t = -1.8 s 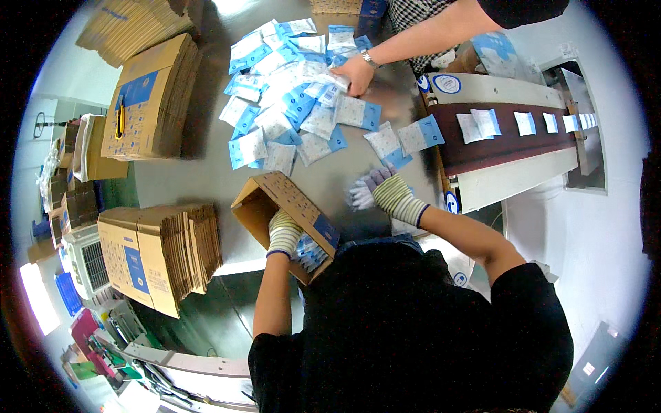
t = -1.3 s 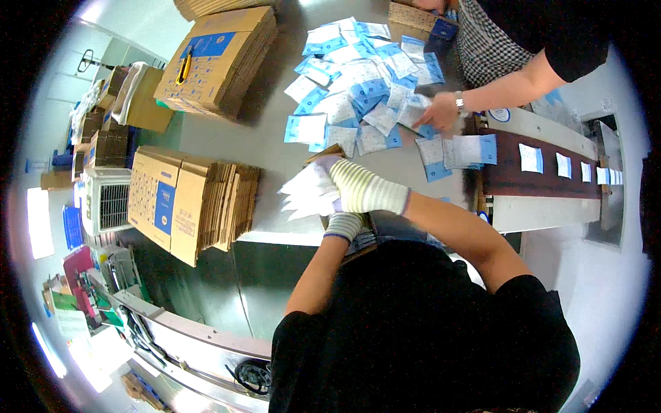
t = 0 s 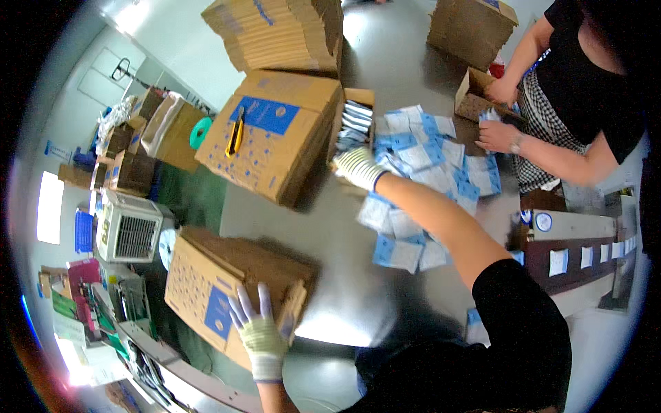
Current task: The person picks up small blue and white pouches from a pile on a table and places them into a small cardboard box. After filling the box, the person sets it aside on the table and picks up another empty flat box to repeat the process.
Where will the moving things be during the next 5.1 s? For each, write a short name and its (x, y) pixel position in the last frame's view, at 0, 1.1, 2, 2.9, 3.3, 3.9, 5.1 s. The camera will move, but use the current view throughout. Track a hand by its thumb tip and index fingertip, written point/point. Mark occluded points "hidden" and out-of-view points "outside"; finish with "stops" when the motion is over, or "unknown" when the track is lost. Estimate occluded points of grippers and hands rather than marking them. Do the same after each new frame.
small cardboard box with blue label: (353, 136) (411, 39) (411, 39) hidden hidden hidden hidden
small cardboard box with blue label: (219, 299) (384, 304) (365, 296) (368, 273) (363, 274) (358, 276) (382, 307)
bunch of blue and white pouches: hidden hidden hidden (494, 262) (424, 283) (408, 293) (408, 343)
left hand: (284, 317)/(260, 287) (336, 345)/(327, 337) (382, 319)/(371, 311) (381, 333)/(381, 329) (386, 331)/(386, 327) (386, 329)/(387, 323) (416, 331)/(409, 324)
right hand: (342, 165)/(346, 163) (418, 252)/(430, 223) (424, 288)/(428, 268) (514, 276)/(510, 260) (437, 280)/(434, 266) (418, 294)/(417, 280) (505, 262)/(508, 243)

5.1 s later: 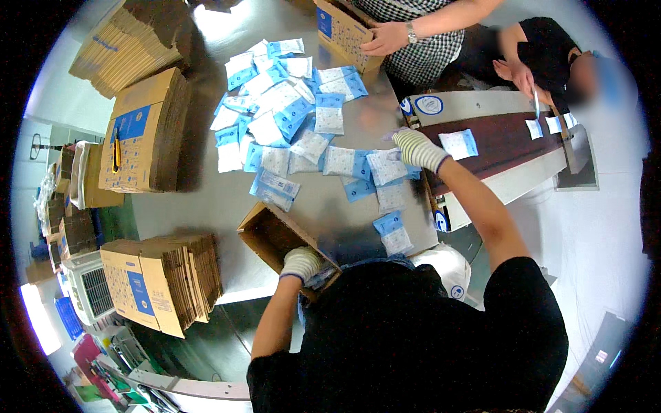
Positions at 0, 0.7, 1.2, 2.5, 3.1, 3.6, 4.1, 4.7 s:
small cardboard box with blue label: (288, 251) (284, 256) (282, 252) (289, 250) (283, 251) (303, 264) (298, 256) (188, 222)
bunch of blue and white pouches: (388, 165) (326, 182) (280, 258) (302, 271) (306, 268) hidden hidden hidden
bunch of blue and white pouches: hidden hidden hidden (384, 164) (324, 171) (261, 236) (275, 241) (201, 201)
left hand: (323, 262)/(317, 258) (330, 265)/(321, 259) (326, 282)/(323, 274) (300, 244)/(295, 241) (303, 243)/(295, 237) (312, 228)/(301, 217) (319, 244)/(314, 239) (230, 230)/(225, 222)
right hand: (394, 159)/(390, 140) (331, 207)/(332, 182) (293, 258)/(280, 242) (391, 163)/(385, 149) (327, 191)/(333, 169) (289, 246)/(277, 211) (297, 244)/(271, 217) (244, 256)/(243, 252)

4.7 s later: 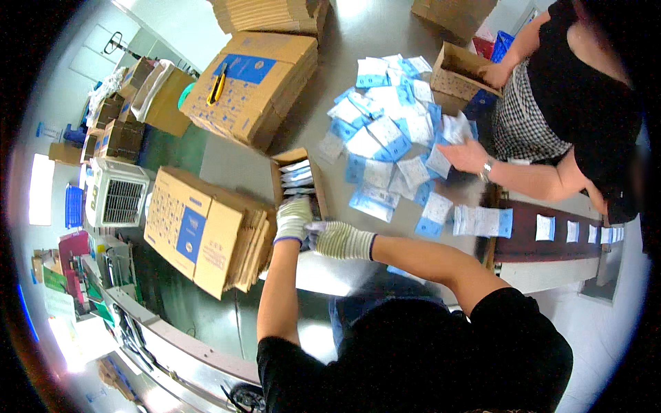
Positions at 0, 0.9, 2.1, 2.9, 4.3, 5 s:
small cardboard box with blue label: (299, 194) hidden (390, 9) hidden hidden hidden
small cardboard box with blue label: (192, 230) (196, 227) (372, 269) (367, 243) (334, 236) (340, 232)
bunch of blue and white pouches: hidden hidden hidden hidden (467, 233) (429, 246)
left hand: (312, 216)/(309, 206) (238, 249)/(235, 221) (338, 287)/(332, 282) (357, 277)/(351, 264) (346, 288)/(344, 280) (356, 281)/(352, 275)
right hand: (316, 246)/(316, 241) (396, 229)/(387, 224) (392, 268)/(393, 237) (381, 263)/(389, 240) (470, 238)/(470, 222) (438, 258)/(441, 247)

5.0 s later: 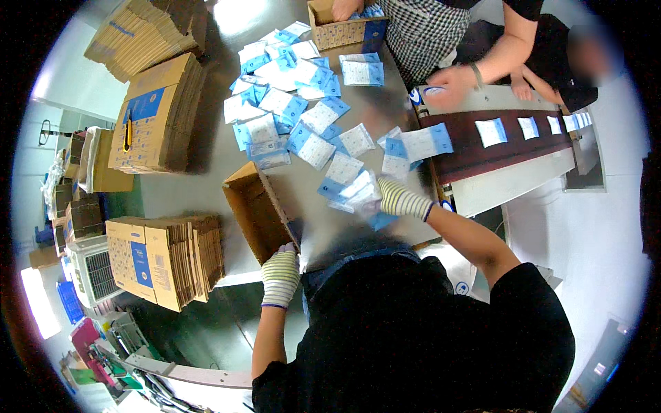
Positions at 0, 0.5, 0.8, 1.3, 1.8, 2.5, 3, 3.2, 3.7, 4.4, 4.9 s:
small cardboard box with blue label: (261, 215) (259, 217) (258, 214) (258, 213) (277, 217) (263, 215) (283, 219) (267, 226) (264, 234) (283, 235) (287, 228)
bunch of blue and white pouches: (362, 194) (325, 168) (347, 199) (339, 188) (362, 220) (263, 238) (278, 236) (274, 251) hidden hidden hidden
bunch of blue and white pouches: hidden hidden hidden hidden hidden hidden hidden hidden hidden (390, 162) (333, 197)
left hand: (296, 256)/(291, 251) (296, 257)/(291, 251) (291, 256)/(289, 251) (287, 251)/(281, 250) (308, 256)/(303, 254) (306, 257)/(301, 253) (265, 207)/(261, 199) (272, 214)/(270, 214) (292, 257)/(289, 251) (321, 256)/(315, 247) (328, 261)/(319, 243)
right hand: (376, 203)/(376, 191) (321, 178)/(336, 164) (358, 209)/(346, 185) (332, 193)/(324, 188) (351, 228)/(343, 214) (276, 250)/(257, 225) (284, 246)/(277, 230) (297, 252)/(284, 225) (308, 250)/(303, 223) (402, 165)/(397, 157) (343, 217)/(341, 198)

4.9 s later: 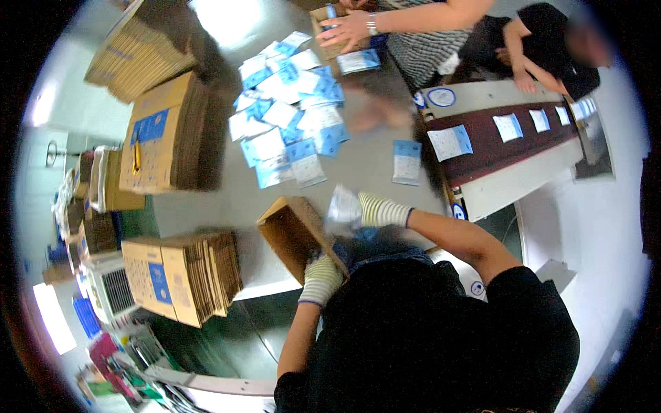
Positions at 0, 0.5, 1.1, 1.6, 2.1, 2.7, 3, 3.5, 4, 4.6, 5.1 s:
small cardboard box with blue label: (301, 241) (302, 229) (309, 242) (305, 245) (305, 245) (306, 244) (305, 245) (323, 252) (324, 236) (270, 255) (210, 122)
small cardboard box with blue label: (159, 280) (159, 280) (159, 280) (159, 280) (159, 280) (159, 280) (159, 280) (159, 280) (159, 280) (159, 280) (132, 268)
bunch of blue and white pouches: (344, 209) (298, 246) (320, 259) (321, 269) (323, 269) (332, 266) (333, 266) hidden hidden hidden hidden
bunch of blue and white pouches: hidden hidden (405, 166) (404, 165) (385, 179) (358, 214) (361, 215) (285, 221) (296, 227) (252, 237) (204, 105)
left hand: (343, 270)/(333, 253) (346, 269)/(345, 265) (324, 235)/(321, 231) (323, 240)/(315, 236) (325, 238)/(316, 234) (324, 239)/(316, 230) (327, 239)/(316, 230) (330, 229)/(321, 222) (338, 230)/(332, 222) (295, 239)/(290, 238) (200, 272)/(173, 254)
right hand: (355, 228)/(352, 208) (311, 245)/(303, 225) (406, 193)/(408, 177) (485, 145)/(476, 126) (395, 196)/(384, 173) (361, 208)/(353, 200) (379, 227)/(358, 207) (303, 231)/(295, 198) (319, 232)/(297, 198) (323, 292)/(313, 281) (222, 150)/(225, 139)

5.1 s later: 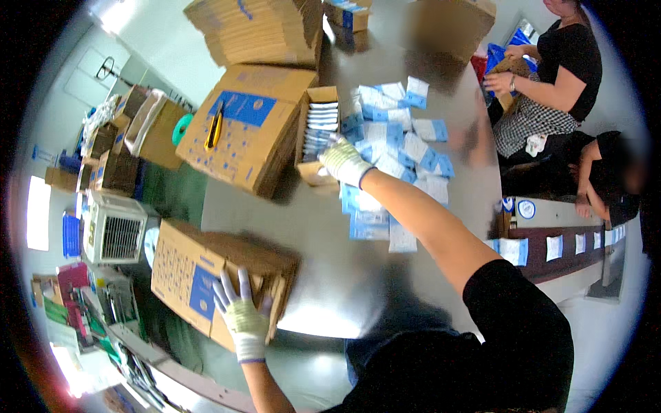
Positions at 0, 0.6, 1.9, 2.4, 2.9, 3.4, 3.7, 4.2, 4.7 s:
small cardboard box with blue label: (319, 136) (336, 81) stops
small cardboard box with blue label: (205, 287) (209, 282) (383, 294) (381, 304) (367, 288) (365, 285) (369, 282) (363, 278) (359, 287)
bunch of blue and white pouches: (322, 117) (345, 59) (345, 59) (345, 59) (345, 59) (345, 59) hidden hidden hidden
bunch of blue and white pouches: hidden hidden (501, 261) (501, 261) (497, 240) (454, 286) (456, 304) (441, 322) (435, 298)
left hand: (265, 299)/(241, 270) (248, 356)/(232, 338) (392, 309)/(381, 296) (339, 342)/(326, 324) (368, 343)/(368, 337) (371, 341)/(369, 336) (372, 339)/(373, 333) (367, 335)/(368, 331) (385, 333)/(391, 312)
right hand: (325, 174)/(331, 164) (399, 243)/(395, 223) (426, 283)/(425, 265) (391, 315)/(394, 309) (501, 238)/(503, 226) (460, 297)/(463, 270) (456, 317)/(463, 287) (446, 318)/(445, 309) (433, 307)/(438, 286)

